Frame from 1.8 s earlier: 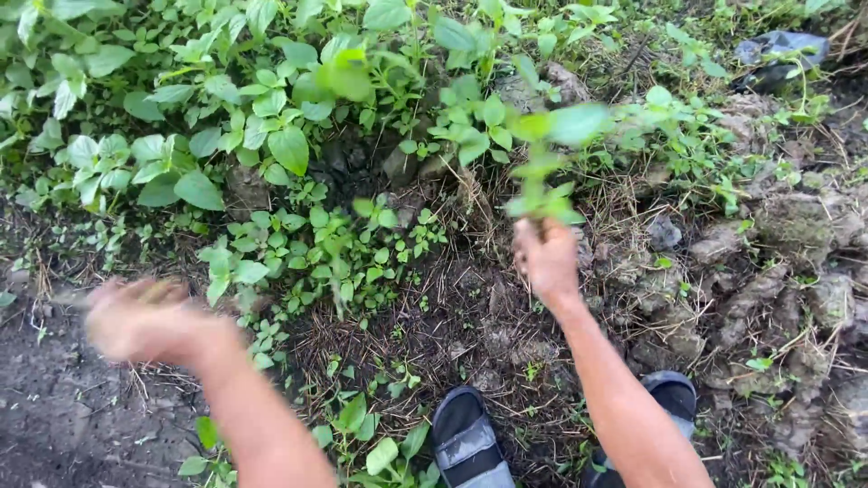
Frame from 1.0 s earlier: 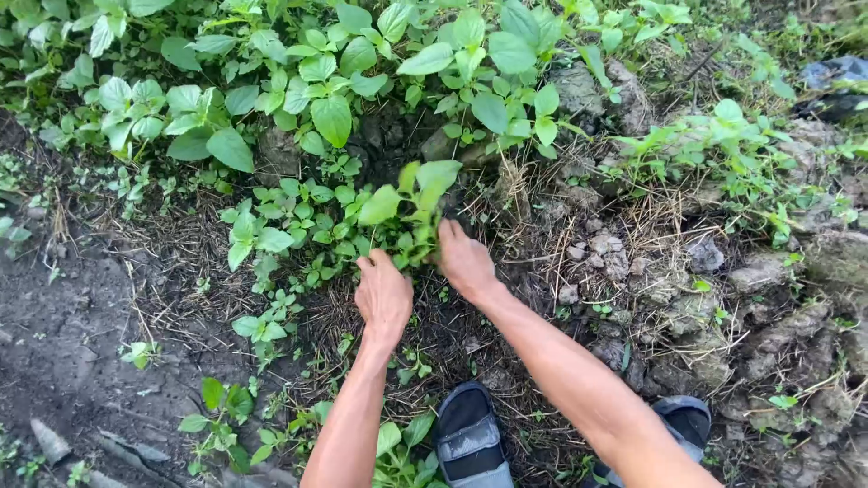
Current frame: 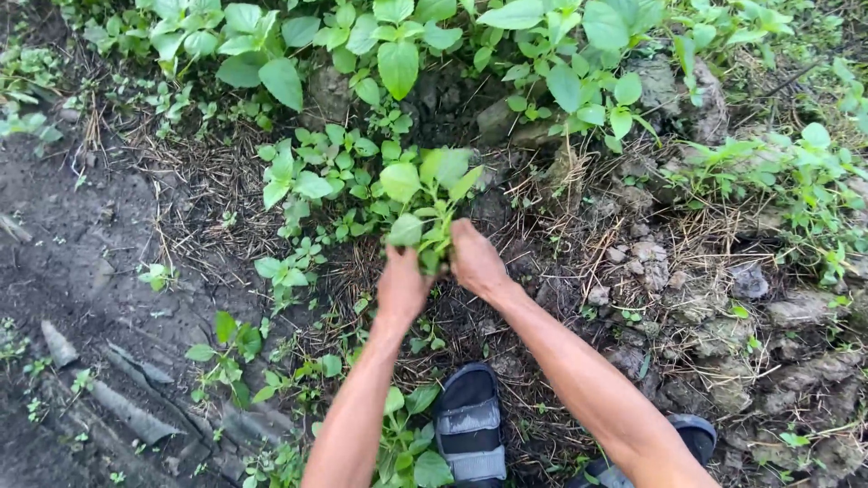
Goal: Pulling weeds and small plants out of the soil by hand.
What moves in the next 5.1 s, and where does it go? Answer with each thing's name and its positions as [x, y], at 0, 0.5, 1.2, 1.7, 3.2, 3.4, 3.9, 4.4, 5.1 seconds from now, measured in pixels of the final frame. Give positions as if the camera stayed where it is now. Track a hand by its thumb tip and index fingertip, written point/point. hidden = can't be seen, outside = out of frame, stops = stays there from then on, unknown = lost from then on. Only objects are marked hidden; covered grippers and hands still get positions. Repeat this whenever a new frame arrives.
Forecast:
leafy weed sprigs: [430, 203] [354, 234] [277, 379] stops
clump of small-leaved weeds: [373, 183] [373, 183] [373, 183] [373, 183] [375, 237] [358, 251] [331, 375] [348, 388] [348, 388]
small pale-leaved seedling: [285, 271] [285, 271] [285, 271] [285, 271] [285, 271] [285, 271] [285, 271] [289, 294] [302, 286]
left hand: [436, 265]/[408, 247] [252, 300]/[248, 302] [447, 183]/[457, 142] [343, 191]/[342, 181] [326, 235]/[327, 225] [361, 255]/[341, 230] [349, 354]/[331, 304] [303, 252]/[308, 256] [334, 292]/[298, 282]
right hand: [458, 237]/[452, 240] [385, 298]/[375, 287] [471, 210]/[469, 208] [425, 188]/[415, 163] [427, 229]/[404, 213] [392, 243]/[384, 240] [380, 374]/[363, 365] [390, 308]/[380, 287] [423, 261]/[410, 239]

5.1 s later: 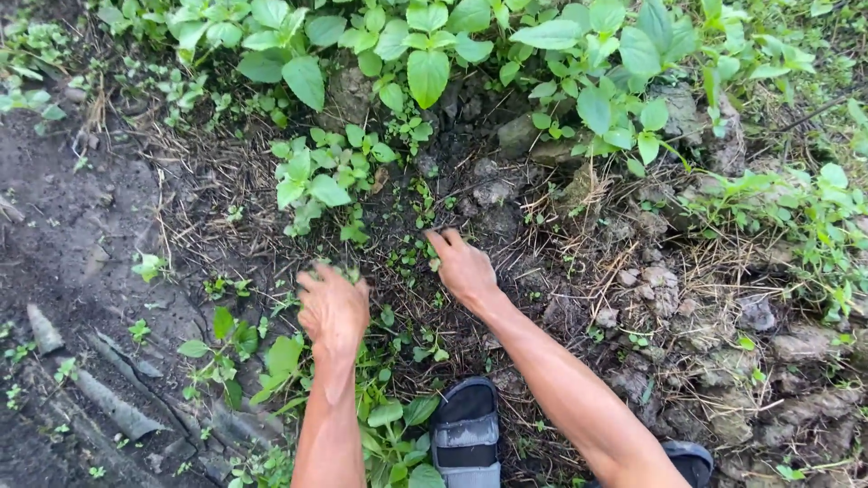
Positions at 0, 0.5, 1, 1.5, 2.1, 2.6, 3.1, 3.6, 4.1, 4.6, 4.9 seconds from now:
bunch of broad-leaved weeds: [640, 127] [640, 127] [640, 127] [640, 127] [640, 127] [646, 139] [808, 191] [656, 148] [736, 122] [673, 108] [656, 97]
left hand: [356, 282]/[319, 269] [353, 222]/[354, 218] [324, 232]/[335, 248] [402, 264]/[361, 242] [432, 240]/[421, 211] [560, 252]/[578, 191] [591, 209]/[599, 202] [586, 246]/[576, 186] [571, 248]/[556, 174] stops
right hand: [447, 258]/[435, 235] [450, 254]/[435, 249] [407, 262]/[402, 256] [439, 210]/[432, 204] [498, 327]/[483, 314] [626, 168]/[627, 153] [741, 184]/[723, 190] [625, 178]/[633, 167] [695, 155]/[692, 151] [671, 158]/[660, 144] [616, 141]/[625, 122]

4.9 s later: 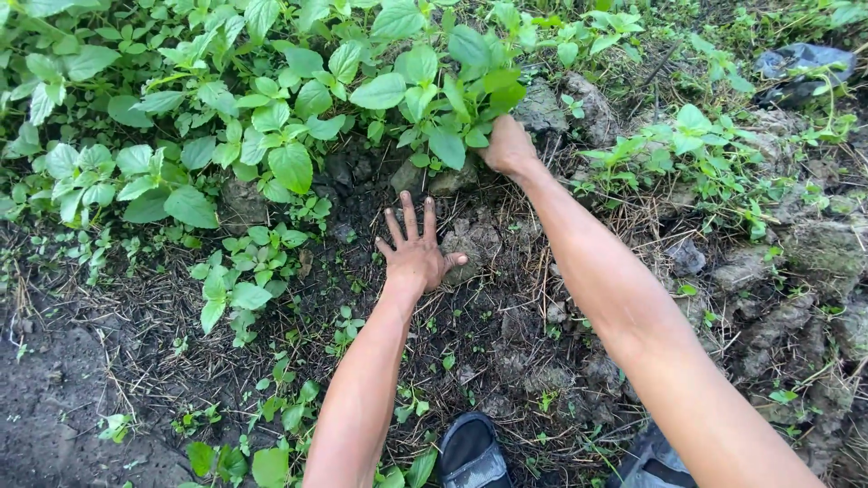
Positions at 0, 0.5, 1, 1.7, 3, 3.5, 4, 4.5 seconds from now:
bunch of broad-leaved weeds: [488, 95] [473, 95] [466, 113] [591, 84] [560, 191] [617, 156] [636, 149] [489, 124]
left hand: [468, 257]/[427, 197] [467, 256]/[427, 196] [467, 255]/[428, 195] [472, 258]/[432, 196] [466, 250]/[427, 198] [465, 253]/[433, 201] [460, 248]/[458, 205] [460, 250]/[458, 207]
right hand: [473, 145]/[475, 124] [458, 148]/[461, 124] [484, 140]/[469, 119] [572, 111]/[571, 97] [595, 192]/[581, 183] [592, 193]/[606, 170] [610, 180]/[605, 162] [526, 128]/[523, 121]

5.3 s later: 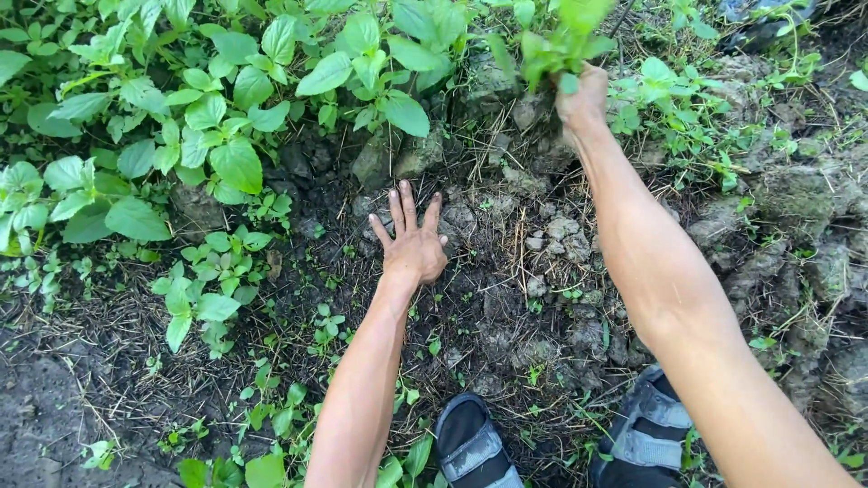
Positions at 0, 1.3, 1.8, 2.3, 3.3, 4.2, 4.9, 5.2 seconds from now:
bunch of broad-leaved weeds: [563, 47] [525, 112] [589, 113] hidden hidden hidden hidden hidden
bunch of thin weeds with roots: [665, 106] [665, 106] [665, 106] [665, 106] [649, 121] [609, 112] [670, 126] [755, 144]
left hand: [441, 236]/[433, 192] [560, 239]/[491, 148] [465, 221]/[408, 169] [456, 224]/[418, 183] [459, 224]/[418, 183] [456, 226]/[417, 184] [535, 230]/[503, 165] [531, 233]/[501, 168]
right hand: [552, 69]/[546, 64] [531, 164]/[536, 176] [605, 146]/[593, 147] [480, 102]/[479, 88] [595, 160]/[624, 151] [617, 140]/[610, 112] [657, 155]/[674, 139] [763, 169]/[760, 136]

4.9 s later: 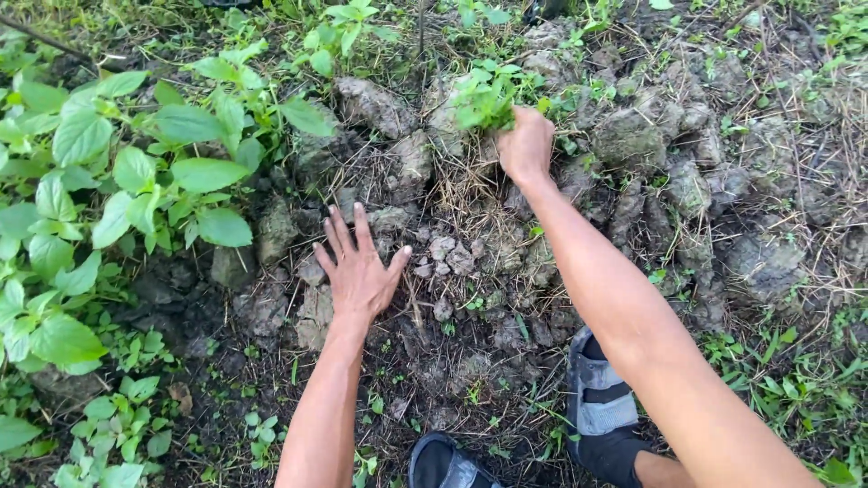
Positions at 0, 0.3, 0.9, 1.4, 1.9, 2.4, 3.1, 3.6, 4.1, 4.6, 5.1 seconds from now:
bunch of thin weeds with roots: [488, 100] [563, 86] [550, 75] [509, 78] [580, 63] [576, 131] [489, 109] [536, 72] [469, 97] [575, 32] hidden
left hand: [409, 249]/[351, 203] [409, 252]/[352, 206] [407, 250]/[351, 204] [410, 253]/[353, 207] [410, 254]/[352, 207] [527, 251]/[475, 163] [459, 252]/[418, 185] [460, 251]/[421, 192] stops
right hand: [488, 132]/[495, 111] [577, 107]/[560, 80] [559, 89]/[547, 80] [520, 101]/[548, 101] [594, 89]/[585, 94] [563, 159]/[543, 137] [474, 144]/[487, 114] [523, 91]/[515, 73] [478, 82]/[481, 89] [571, 38]/[582, 10] [486, 37]/[488, 7]

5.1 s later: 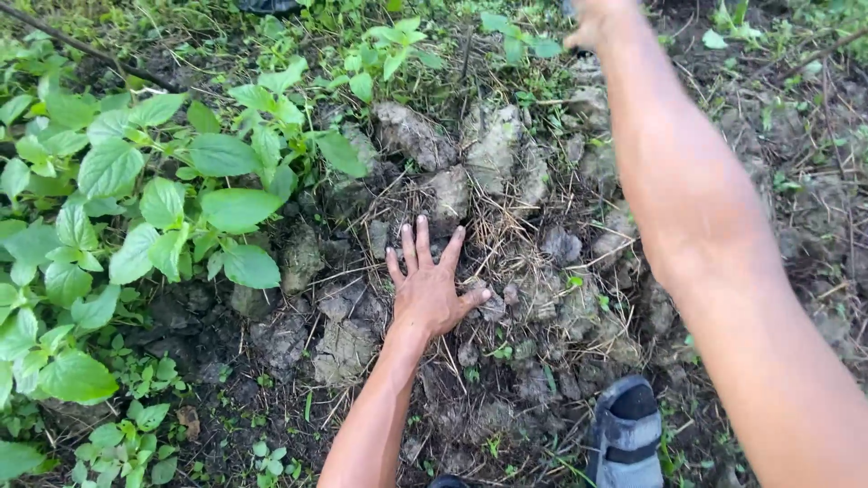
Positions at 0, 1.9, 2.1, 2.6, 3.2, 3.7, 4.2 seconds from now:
left hand: [489, 298]/[458, 229] [486, 299]/[457, 232] [486, 299]/[455, 231] [486, 299]/[454, 232] [483, 298]/[452, 233] [474, 301]/[442, 236] [403, 334]/[406, 271]
right hand: [537, 67]/[541, 34] [615, 57]/[623, 57] [615, 106]/[616, 95] [541, 122]/[503, 104] [560, 179]/[548, 147] outside [572, 25]/[533, 14]

